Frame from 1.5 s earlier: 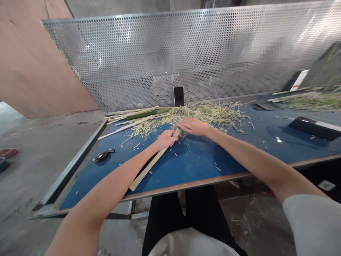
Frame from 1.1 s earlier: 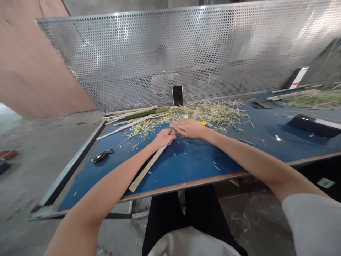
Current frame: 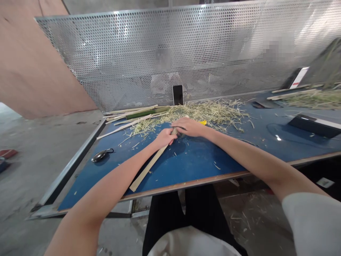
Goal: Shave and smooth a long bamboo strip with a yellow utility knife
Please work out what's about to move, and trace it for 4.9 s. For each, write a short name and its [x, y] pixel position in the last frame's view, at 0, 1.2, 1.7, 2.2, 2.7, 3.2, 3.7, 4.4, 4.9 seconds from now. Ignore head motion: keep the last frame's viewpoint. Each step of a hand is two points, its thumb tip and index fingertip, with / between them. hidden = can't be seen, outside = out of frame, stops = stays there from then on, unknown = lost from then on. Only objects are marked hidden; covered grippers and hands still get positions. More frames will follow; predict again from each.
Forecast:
right hand: [176, 129]/[171, 128] [176, 129]/[175, 132] [176, 130]/[177, 134] [176, 130]/[179, 135] [176, 131]/[179, 135] [178, 129]/[176, 133] [178, 129]/[174, 130] [179, 127]/[173, 124] [179, 127]/[173, 125]

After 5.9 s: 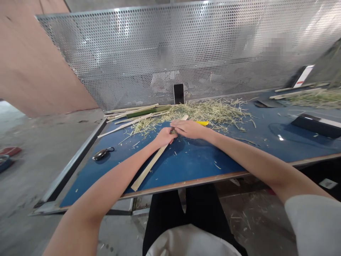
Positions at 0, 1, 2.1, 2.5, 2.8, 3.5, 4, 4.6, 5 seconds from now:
right hand: [176, 128]/[171, 125] [176, 128]/[174, 130] [177, 127]/[178, 131] [177, 127]/[177, 131] [177, 127]/[178, 132] [177, 128]/[173, 129] [176, 129]/[172, 130] [178, 127]/[173, 127] [176, 129]/[172, 130]

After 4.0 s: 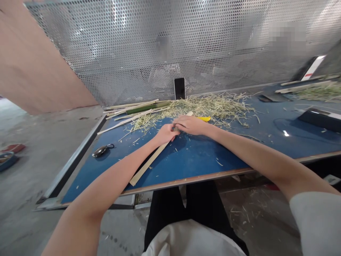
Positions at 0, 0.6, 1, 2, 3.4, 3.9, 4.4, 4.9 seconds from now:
right hand: [177, 125]/[173, 126] [179, 123]/[174, 123] [176, 125]/[173, 126] [179, 121]/[178, 124] [178, 124]/[180, 128] [178, 124]/[182, 129] [178, 125]/[176, 128] [179, 123]/[173, 123]

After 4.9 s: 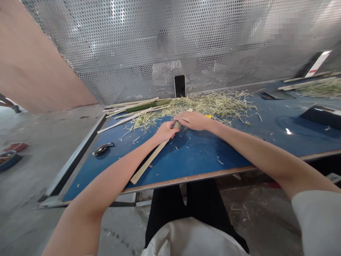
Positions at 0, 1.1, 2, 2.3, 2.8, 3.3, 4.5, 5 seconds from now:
right hand: [179, 122]/[173, 121] [182, 118]/[177, 117] [182, 118]/[178, 118] [181, 119]/[177, 119] [180, 120]/[177, 121] [181, 120]/[178, 121] [181, 120]/[180, 123] [180, 122]/[174, 121]

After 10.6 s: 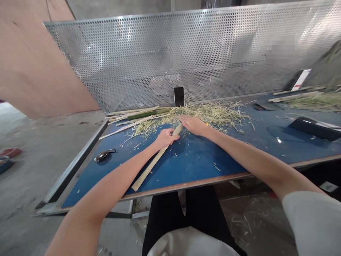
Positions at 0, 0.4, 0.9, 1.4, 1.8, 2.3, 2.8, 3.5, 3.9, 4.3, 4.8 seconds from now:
right hand: [180, 123]/[175, 121] [180, 123]/[175, 123] [179, 126]/[174, 125] [178, 128]/[171, 124] [180, 125]/[173, 121] [181, 126]/[174, 122] [181, 125]/[176, 122] [176, 131]/[170, 130] [180, 125]/[174, 123] [183, 122]/[178, 122] [181, 123]/[177, 123]

